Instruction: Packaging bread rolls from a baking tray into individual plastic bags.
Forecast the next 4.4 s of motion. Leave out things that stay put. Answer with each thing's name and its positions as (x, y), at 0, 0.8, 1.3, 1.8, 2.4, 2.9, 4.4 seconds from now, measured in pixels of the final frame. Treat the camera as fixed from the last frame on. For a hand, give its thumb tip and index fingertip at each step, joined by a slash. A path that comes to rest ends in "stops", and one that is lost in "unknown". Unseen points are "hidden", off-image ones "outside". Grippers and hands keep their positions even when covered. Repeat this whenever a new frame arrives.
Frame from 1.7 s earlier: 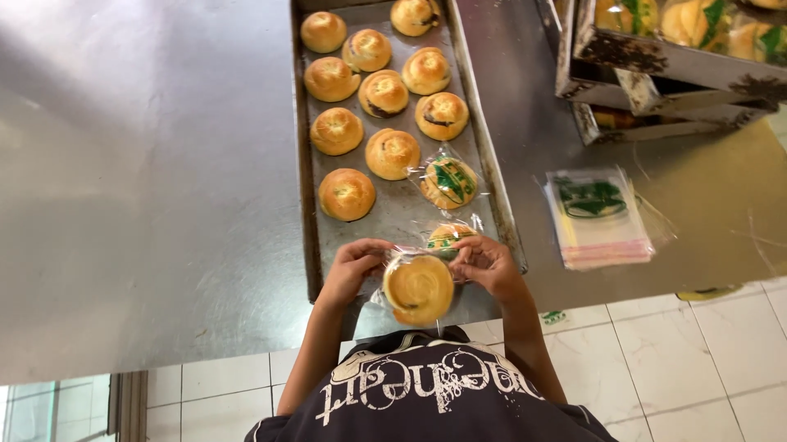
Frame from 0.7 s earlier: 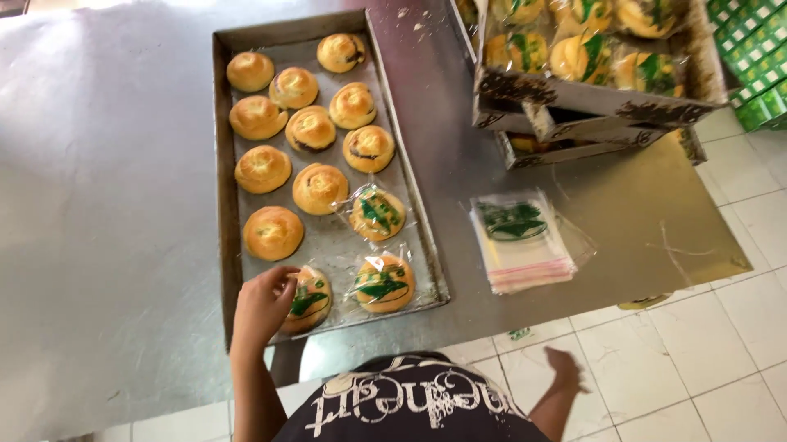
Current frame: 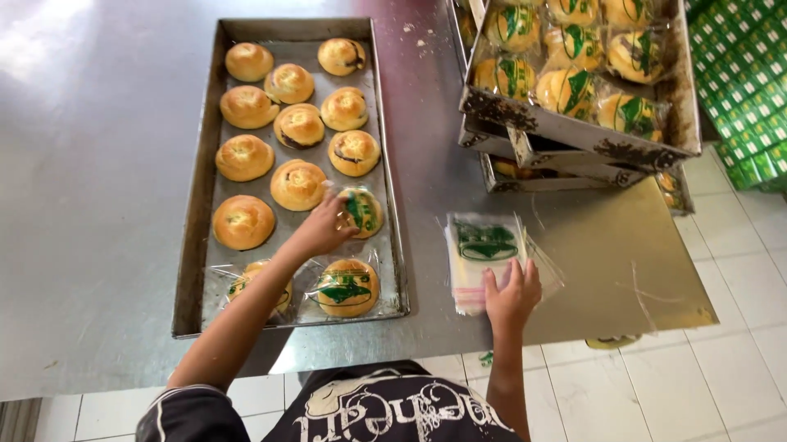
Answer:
bagged bread roll: (359, 212) (364, 209) (339, 211) stops
bread roll: (243, 222) (243, 222) (243, 222) (243, 222) (252, 225) (245, 221) (261, 325)
clear plastic bag with green print: hidden (489, 259) (370, 256) (277, 287) (216, 293) (218, 303) (233, 259)
left hand: (358, 235)/(348, 201) (364, 232)/(372, 217) (352, 302)/(364, 293) (247, 273)/(255, 281) (175, 313)/(193, 295) (178, 327)/(193, 304) (206, 275)/(225, 265)
right hand: (485, 273)/(510, 260) (509, 285)/(513, 274) (398, 283)/(382, 296) (303, 279)/(303, 282) (252, 222)/(274, 195) (234, 214)/(276, 191) (249, 327)/(238, 273)

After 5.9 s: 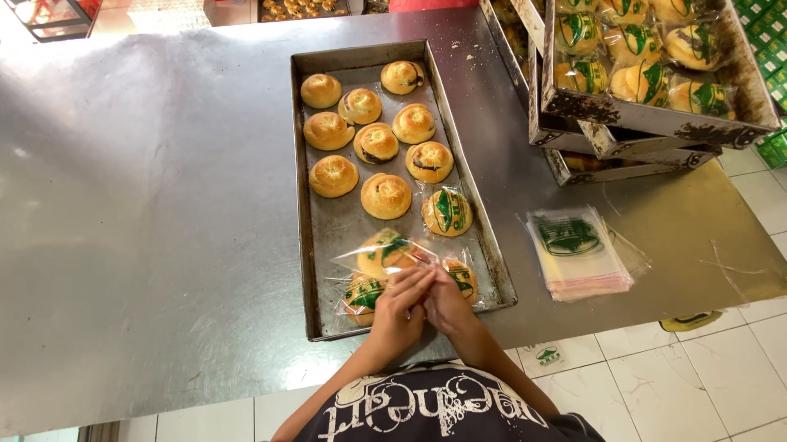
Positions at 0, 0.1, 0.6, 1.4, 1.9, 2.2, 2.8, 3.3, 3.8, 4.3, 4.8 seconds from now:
bread roll: (387, 255) (388, 260) (390, 268) (405, 305) (409, 298) (422, 316) (428, 322) (428, 317) (428, 318) (431, 318) (435, 326)
clear plastic bag with green print: (386, 254) (388, 257) (385, 267) (405, 293) (408, 288) (420, 311) (427, 318) (427, 306) (428, 307) (430, 308) (433, 322)
left hand: (418, 299)/(438, 272) (415, 296)/(434, 266) (379, 288)/(389, 247) (387, 289)/(393, 278) (366, 269)/(371, 263) (400, 284)/(402, 268) (406, 293)/(416, 268) (396, 288)/(412, 283) (381, 287)/(398, 270) (382, 285)/(398, 281) (378, 286)/(380, 287)
right hand: (419, 270)/(418, 256) (413, 283)/(406, 264) (420, 316)/(441, 245) (439, 281)/(408, 268) (443, 262)/(440, 252) (397, 269)/(395, 258) (413, 272)/(412, 269) (541, 239)/(537, 241) (457, 292)/(459, 256) (475, 286)/(471, 282) (493, 299)/(481, 305)

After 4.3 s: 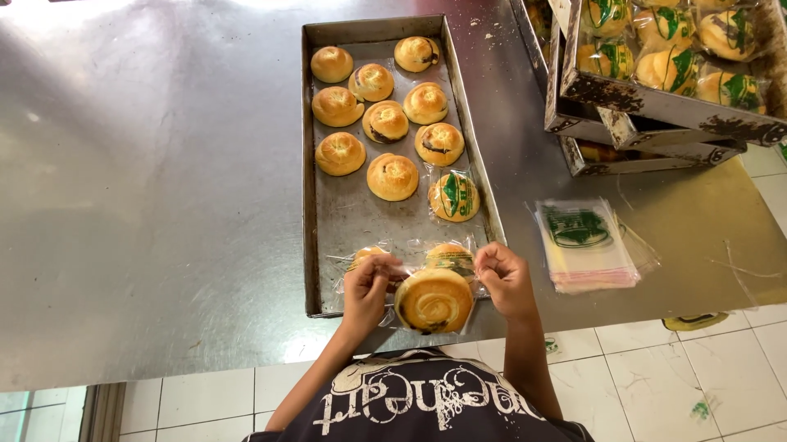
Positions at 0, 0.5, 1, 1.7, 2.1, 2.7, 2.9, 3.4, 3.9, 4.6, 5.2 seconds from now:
bread roll: (433, 301) (436, 309) (395, 210) (415, 218) (404, 222) stops
clear plastic bag with green print: (433, 291) (434, 305) (395, 210) (414, 216) (405, 221) stops
clear plastic bag with green print: hidden hidden hidden hidden hidden hidden (587, 228) (579, 224) (488, 243) (427, 280) (384, 290)
left hand: (385, 267)/(402, 262) (381, 267)/(383, 268) (367, 220)/(353, 234) (383, 234)/(397, 225) (400, 245)/(389, 216) (457, 225)/(451, 180) (464, 219)/(452, 167) (484, 227)/(470, 183) (523, 293)/(530, 283) (406, 292)/(427, 281) (365, 285)/(373, 277)
right hand: (479, 272)/(475, 268) (498, 286)/(484, 291) (581, 327)/(556, 307) (618, 356)/(621, 370) (682, 296)/(688, 293) (587, 256)/(604, 244) (601, 257)/(606, 245) (587, 244)/(579, 264) (541, 251)/(517, 283) (439, 300)/(456, 305) (403, 281)/(403, 279)

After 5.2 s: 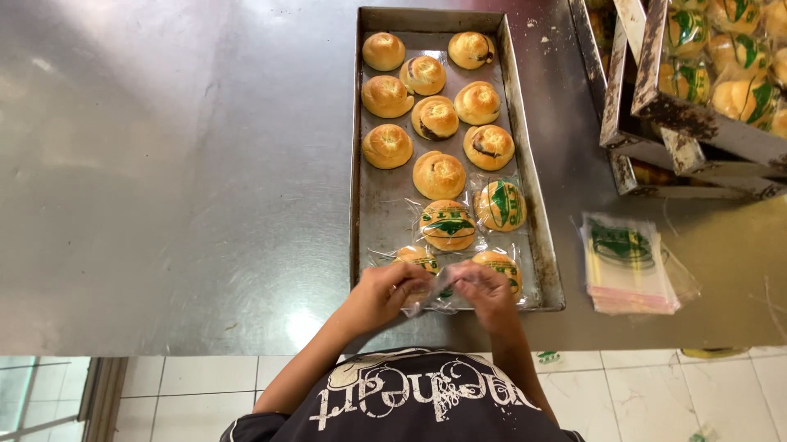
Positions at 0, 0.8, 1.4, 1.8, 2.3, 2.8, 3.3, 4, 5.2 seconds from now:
bread roll: (439, 174) (439, 174) (438, 172) (430, 176) (423, 297) (446, 277) (460, 263) (455, 258) (482, 282)
clear plastic bag with green print: (437, 290) (404, 281) (397, 289) (363, 231) (374, 209) (421, 226) (443, 232) (448, 247) (484, 269)
left hand: (419, 283)/(429, 276) (373, 275)/(381, 276) (359, 281)/(372, 285) (315, 239)/(333, 224) (365, 249)/(379, 233) (403, 275)/(429, 245) (429, 278)/(452, 246) (451, 286)/(475, 258) (469, 276)/(466, 259)
right hand: (454, 283)/(453, 281) (441, 271)/(437, 268) (439, 160)/(455, 150) (422, 195)/(437, 164) (424, 292)/(395, 240) (462, 255)/(446, 239) (489, 278)/(491, 245) (461, 286)/(467, 252) (506, 292)/(506, 266)

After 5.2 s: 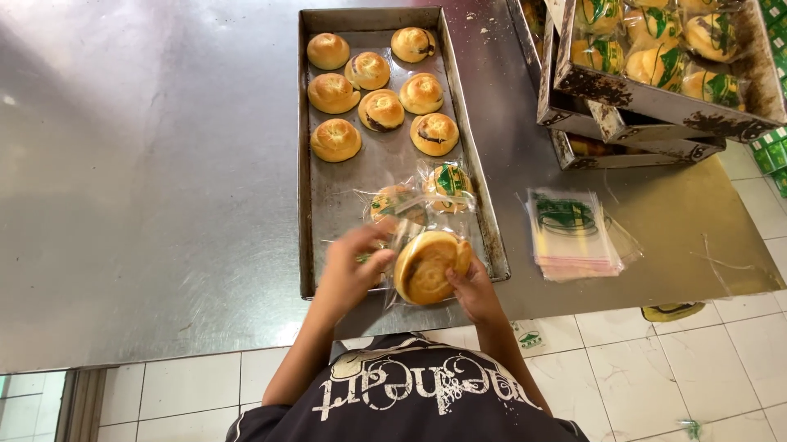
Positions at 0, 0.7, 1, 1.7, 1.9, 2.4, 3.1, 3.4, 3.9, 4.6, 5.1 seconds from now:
bread roll: (432, 266) (440, 290) (441, 301) (429, 299) (433, 297) (430, 306) (409, 289) (374, 250) (336, 178) (334, 194) (334, 194)
clear plastic bag with green print: (428, 252) (438, 276) (444, 288) (431, 284) (435, 283) (429, 295) (408, 285) (373, 250) (332, 176) (334, 194) (334, 194)
clear plastic bag with green print: hidden hidden hidden hidden hidden hidden hidden hidden (264, 219) (262, 201) (342, 208)
left hand: (394, 252)/(392, 237) (416, 248)/(434, 247) (417, 255)/(429, 241) (394, 258)/(404, 248) (397, 255)/(410, 245) (396, 258)/(413, 250) (363, 252)/(356, 260) (334, 237)/(333, 223) (224, 245)/(233, 235) (264, 227)/(262, 218) (311, 244)/(327, 222)
right hand: (449, 271)/(450, 248) (436, 245)/(446, 235) (426, 245)/(427, 238) (618, 243)/(608, 250) (482, 274)/(485, 237) (466, 281)/(461, 255) (465, 265)/(456, 277) (407, 243)/(435, 236) (348, 204)/(353, 211) (422, 127)/(441, 122) (412, 136)/(435, 111)

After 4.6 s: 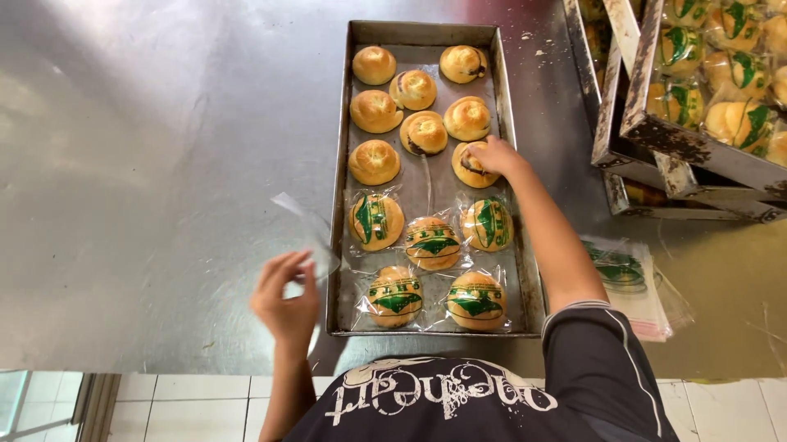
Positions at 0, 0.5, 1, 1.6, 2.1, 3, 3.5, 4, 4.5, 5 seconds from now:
bread roll: (475, 163) (471, 156) (467, 338) (456, 349) (443, 311) (449, 293) (466, 313) (461, 310) (468, 326) (455, 310)
clear plastic bag with green print: (307, 233) (389, 246) (417, 290) (429, 291) (438, 283) (446, 287) (466, 296) (462, 297) (469, 316) (455, 301)
left hand: (308, 259)/(308, 251) (354, 280)/(373, 260) (396, 292)/(413, 262) (407, 297)/(430, 278) (423, 306)/(430, 276) (428, 306)/(456, 265) (444, 289)/(448, 271) (429, 266)/(447, 260) (458, 291)/(476, 274) (414, 268)/(432, 259)
right hand: (468, 148)/(487, 142) (460, 162)/(486, 136) (465, 345)/(431, 284) (439, 342)/(431, 271) (473, 307)/(462, 266) (474, 317)/(516, 259) (473, 299)/(481, 274) (503, 269)/(509, 265) (483, 264)/(478, 272) (580, 270)/(586, 263)

